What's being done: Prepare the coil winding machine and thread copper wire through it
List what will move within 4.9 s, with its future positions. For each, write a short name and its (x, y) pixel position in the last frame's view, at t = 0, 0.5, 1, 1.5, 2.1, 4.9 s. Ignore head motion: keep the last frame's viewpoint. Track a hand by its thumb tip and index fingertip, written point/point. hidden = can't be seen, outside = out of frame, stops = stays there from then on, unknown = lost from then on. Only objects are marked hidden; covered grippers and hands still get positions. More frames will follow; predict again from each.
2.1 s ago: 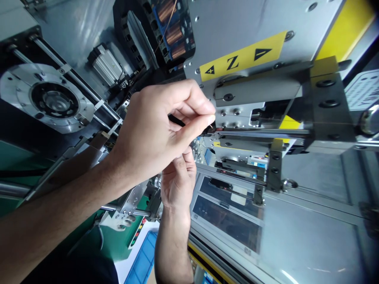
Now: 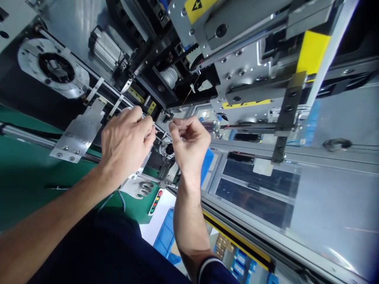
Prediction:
thin copper wire: (172, 118) (164, 125) (162, 120) (150, 121) (148, 123) hidden
left hand: (155, 129)/(147, 142) (164, 125)/(158, 126) unknown
right hand: (170, 122)/(173, 129) (155, 129)/(160, 131) (150, 123)/(155, 126) (151, 130)/(154, 130) (152, 131)/(155, 128) unknown

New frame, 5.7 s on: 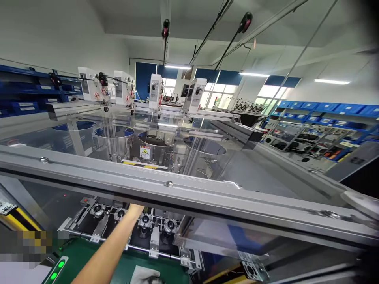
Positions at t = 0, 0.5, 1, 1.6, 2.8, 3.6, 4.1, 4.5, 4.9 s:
thin copper wire: hidden (152, 243) (148, 237) (153, 209) (153, 198) (153, 192) (153, 191) (153, 192) (157, 193)
left hand: (143, 177)/(140, 186) (146, 237)/(149, 244) (140, 231)/(146, 234) (147, 205)/(151, 207) (150, 196)/(150, 198) (149, 190)/(149, 192) (148, 190)/(149, 192) (150, 191)/(150, 193) (153, 192)/(153, 193)

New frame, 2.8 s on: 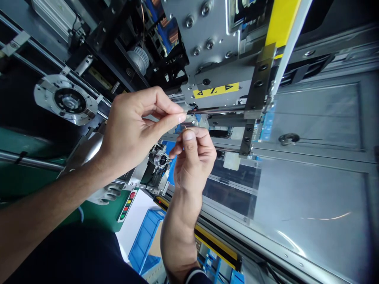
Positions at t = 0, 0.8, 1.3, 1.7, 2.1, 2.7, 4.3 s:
thin copper wire: (185, 126) (188, 106) (184, 98) (185, 101) (192, 113) (218, 121) (156, 143)
left hand: (186, 115)/(179, 119) (186, 90)/(181, 96) (178, 86)/(174, 92) (179, 91)/(175, 96) (189, 104)/(186, 108) (225, 98)/(219, 104) (162, 144)/(156, 142)
right hand: (186, 131)/(180, 136) (184, 134)/(180, 142) (174, 136)/(172, 144) (171, 135)/(169, 142) (189, 124)/(195, 117) (212, 135)/(197, 139) (154, 146)/(156, 150)

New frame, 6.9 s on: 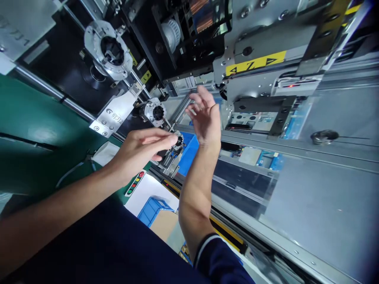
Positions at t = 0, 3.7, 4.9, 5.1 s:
thin copper wire: hidden (164, 177) (184, 185) (191, 172)
right hand: (213, 105)/(191, 93) (161, 201)/(158, 166) (174, 185)/(169, 183) (181, 173)/(178, 174)

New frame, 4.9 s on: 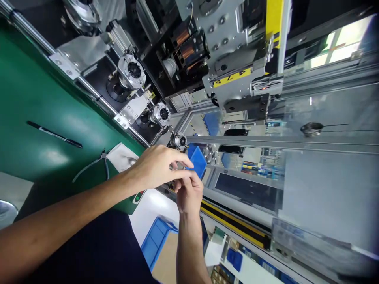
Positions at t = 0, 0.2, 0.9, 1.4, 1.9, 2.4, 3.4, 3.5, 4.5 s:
thin copper wire: (192, 171) (198, 157) (218, 131) (221, 124) (224, 122) (226, 120) (226, 122) (226, 122) (231, 123)
left hand: (192, 172)/(195, 167) (195, 156)/(200, 160) (216, 126)/(216, 131) (220, 121)/(219, 126) (223, 119)/(222, 123) (223, 109)/(222, 114) (221, 113)/(223, 117) (222, 113)/(223, 117) (230, 116)/(229, 123)
right hand: (183, 172)/(178, 176) (189, 158)/(186, 164) (212, 132)/(208, 145) (219, 124)/(213, 136) (223, 122)/(216, 132) (232, 125)/(223, 137) (230, 129)/(222, 139) (230, 129)/(221, 139) (231, 128)/(231, 128)

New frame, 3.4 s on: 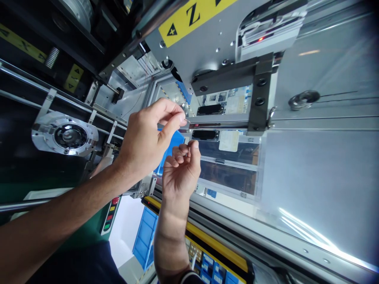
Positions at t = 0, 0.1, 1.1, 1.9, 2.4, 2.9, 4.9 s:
thin copper wire: (189, 128) (189, 128) (198, 127) (205, 127) (199, 153) (173, 147) hidden
left hand: (180, 115)/(184, 122) (180, 116)/(184, 122) (193, 121)/(194, 130) (204, 115)/(206, 121) (206, 137)/(204, 116) (169, 155)/(155, 173) outside
right hand: (197, 138)/(188, 150) (197, 138)/(188, 149) (199, 136)/(199, 129) (202, 134)/(202, 133) (199, 160)/(191, 167) (179, 146)/(181, 140) unknown

